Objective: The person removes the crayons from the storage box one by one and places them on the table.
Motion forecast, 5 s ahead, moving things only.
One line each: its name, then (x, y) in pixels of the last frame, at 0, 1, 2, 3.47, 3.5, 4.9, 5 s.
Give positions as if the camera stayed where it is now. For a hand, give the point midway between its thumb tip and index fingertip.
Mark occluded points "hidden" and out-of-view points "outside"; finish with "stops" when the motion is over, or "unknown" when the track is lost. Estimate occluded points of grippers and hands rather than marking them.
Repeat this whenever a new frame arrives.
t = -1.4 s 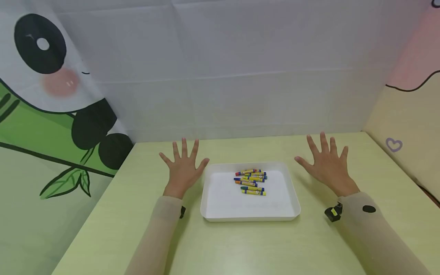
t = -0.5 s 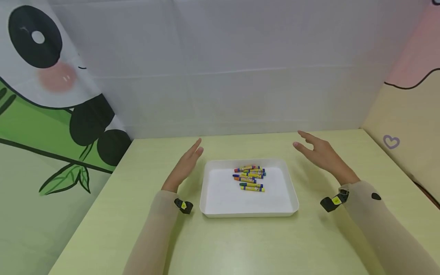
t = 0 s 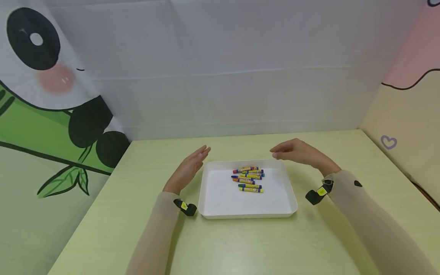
green crayon with yellow wrapper: (250, 186) (250, 186) (250, 185) (292, 157) (293, 157) (296, 161) (296, 161)
left hand: (199, 150) (204, 161) stops
right hand: (266, 154) (252, 184) (252, 185) (290, 162) (291, 162) (282, 155) (278, 154)

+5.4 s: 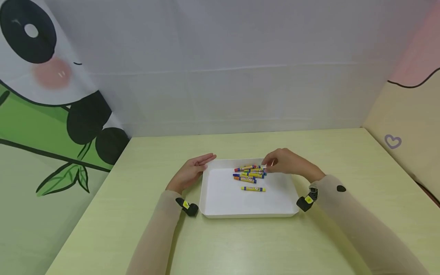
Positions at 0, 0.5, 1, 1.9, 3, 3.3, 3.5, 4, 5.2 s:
yellow crayon with yellow wrapper: (254, 189) (254, 189) (252, 189) (262, 170) (298, 151) (302, 152) (304, 155) (304, 158) (306, 159)
right hand: (258, 168) (253, 187) (253, 189) (261, 172) (295, 155) (299, 157) (300, 158) (301, 161) (277, 150)

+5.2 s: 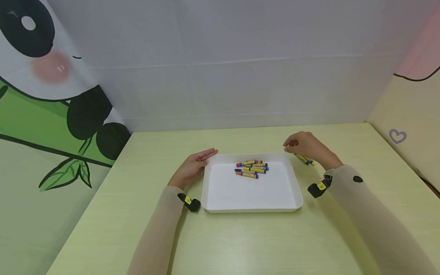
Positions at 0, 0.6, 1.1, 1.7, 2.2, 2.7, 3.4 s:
red crayon with yellow wrapper: (250, 163) (250, 163) (250, 163) (248, 162) (249, 162) (257, 156) (285, 146)
right hand: (278, 149) (253, 159) (249, 161) (246, 165) (248, 165) (258, 159) (284, 150)

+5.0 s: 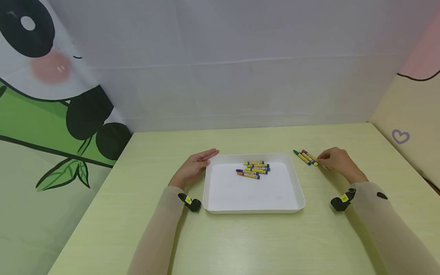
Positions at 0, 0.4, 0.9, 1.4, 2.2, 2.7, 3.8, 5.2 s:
orange crayon with yellow wrapper: (248, 175) (248, 175) (248, 175) (248, 175) (248, 175) (247, 176) (251, 167) (302, 154)
right hand: (310, 161) (307, 154) (287, 146) (261, 154) (247, 174) (246, 178) (251, 170) (299, 158)

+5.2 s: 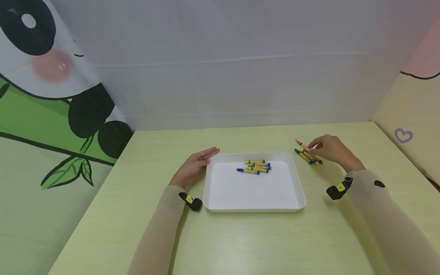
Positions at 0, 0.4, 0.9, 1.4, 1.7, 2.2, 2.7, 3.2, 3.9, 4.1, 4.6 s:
orange crayon with yellow wrapper: (305, 147) (315, 152) (317, 156) stops
right hand: (301, 151) (310, 155) (313, 160) (313, 158) (311, 155) (295, 149) (274, 150) (255, 161) (247, 172) stops

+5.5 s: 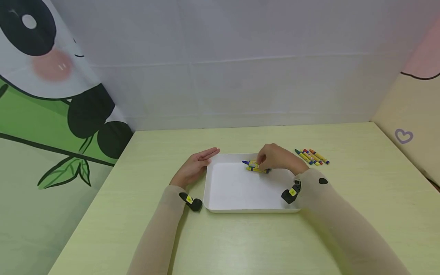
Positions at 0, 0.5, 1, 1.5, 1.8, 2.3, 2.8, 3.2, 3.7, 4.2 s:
blue crayon with yellow wrapper: (252, 164) (267, 157) (287, 148) (304, 148) (316, 150) (324, 159) (325, 161) (326, 162) (326, 162) hidden
right hand: (253, 168) (267, 160) (286, 152) (302, 153) (313, 155) (323, 163) (324, 166) (323, 164) (307, 156) (289, 154)

